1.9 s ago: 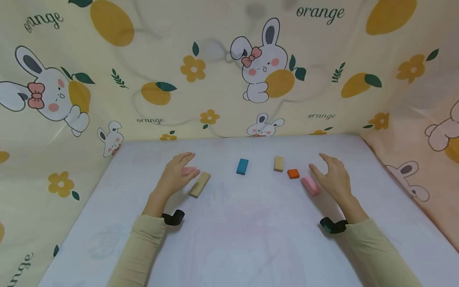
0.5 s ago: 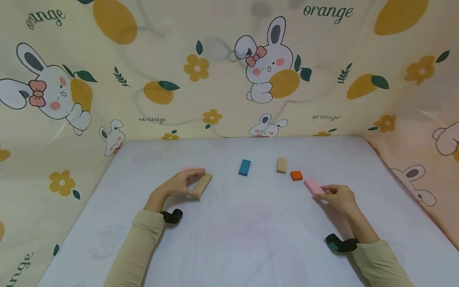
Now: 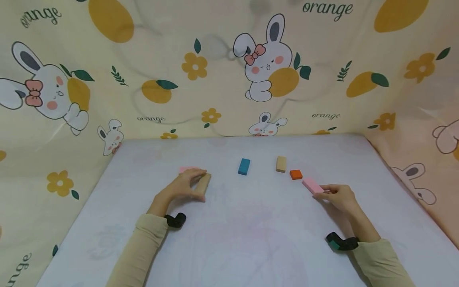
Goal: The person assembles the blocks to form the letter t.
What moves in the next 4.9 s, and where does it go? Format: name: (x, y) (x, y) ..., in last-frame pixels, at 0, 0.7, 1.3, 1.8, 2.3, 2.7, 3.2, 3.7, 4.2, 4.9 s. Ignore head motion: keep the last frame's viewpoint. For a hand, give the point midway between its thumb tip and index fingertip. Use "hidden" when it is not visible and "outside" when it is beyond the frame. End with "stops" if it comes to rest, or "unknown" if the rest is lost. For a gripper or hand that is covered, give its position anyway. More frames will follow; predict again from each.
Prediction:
long natural wooden block: (203, 185) (204, 186) (207, 189) (210, 190) (214, 192) (219, 193) (223, 194) (229, 195) (237, 197) (243, 198)
left hand: (212, 184) (210, 186) (212, 188) (216, 189) (220, 190) (225, 192) (230, 193) (236, 195) (244, 196) (250, 198)

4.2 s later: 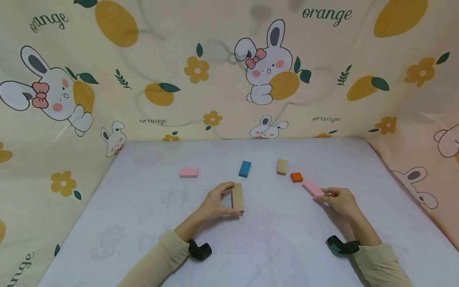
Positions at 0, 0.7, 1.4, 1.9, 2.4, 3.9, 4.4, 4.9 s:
long natural wooden block: (237, 199) (244, 200) stops
left hand: (244, 198) (251, 200) (254, 201) (254, 202) (254, 203) (254, 219) (255, 219) unknown

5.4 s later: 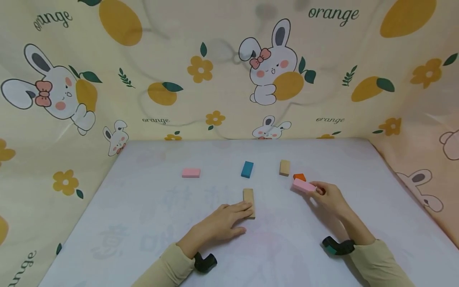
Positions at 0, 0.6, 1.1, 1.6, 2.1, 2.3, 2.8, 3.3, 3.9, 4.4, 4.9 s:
pink rectangular block: (304, 187) (295, 185) (288, 183) (279, 185) (275, 185) (273, 185) (268, 183) (264, 182) (259, 183) stops
right hand: (315, 188) (307, 186) (299, 184) (289, 186) (285, 185) (284, 186) (278, 184) (274, 183) (269, 184) stops

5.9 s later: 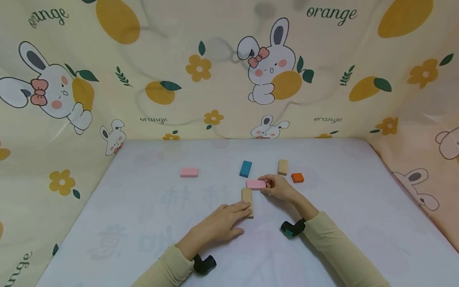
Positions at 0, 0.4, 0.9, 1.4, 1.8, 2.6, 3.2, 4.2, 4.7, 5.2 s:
left hand: (254, 220) (255, 220) (252, 215) (244, 205) (236, 200) (226, 189) (217, 184) (198, 175) (190, 174) (190, 172)
right hand: (265, 186) (267, 182) (267, 184) (265, 190) (262, 194) (257, 200) stops

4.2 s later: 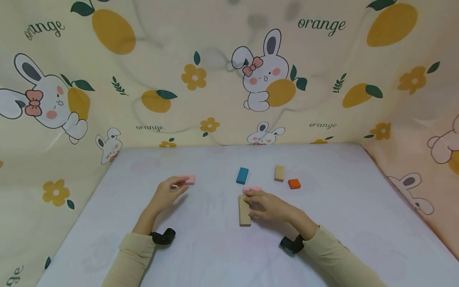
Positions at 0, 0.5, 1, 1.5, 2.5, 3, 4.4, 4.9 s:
pink rectangular block: (187, 179) (187, 179) (187, 179) (185, 179) (185, 180) (187, 179) (199, 178) (204, 179)
left hand: (194, 182) (187, 181) (186, 179) (188, 179) (187, 180) (188, 179) (201, 179) (205, 180)

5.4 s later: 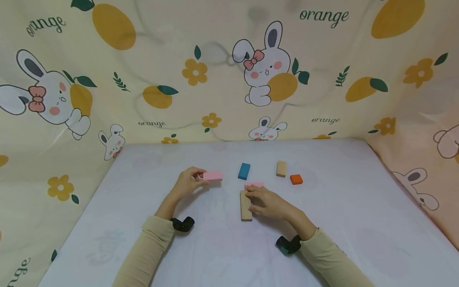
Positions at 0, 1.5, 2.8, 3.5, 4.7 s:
pink rectangular block: (212, 176) (226, 179) (233, 184) stops
left hand: (214, 178) (228, 180) (236, 184) (238, 188) (239, 177)

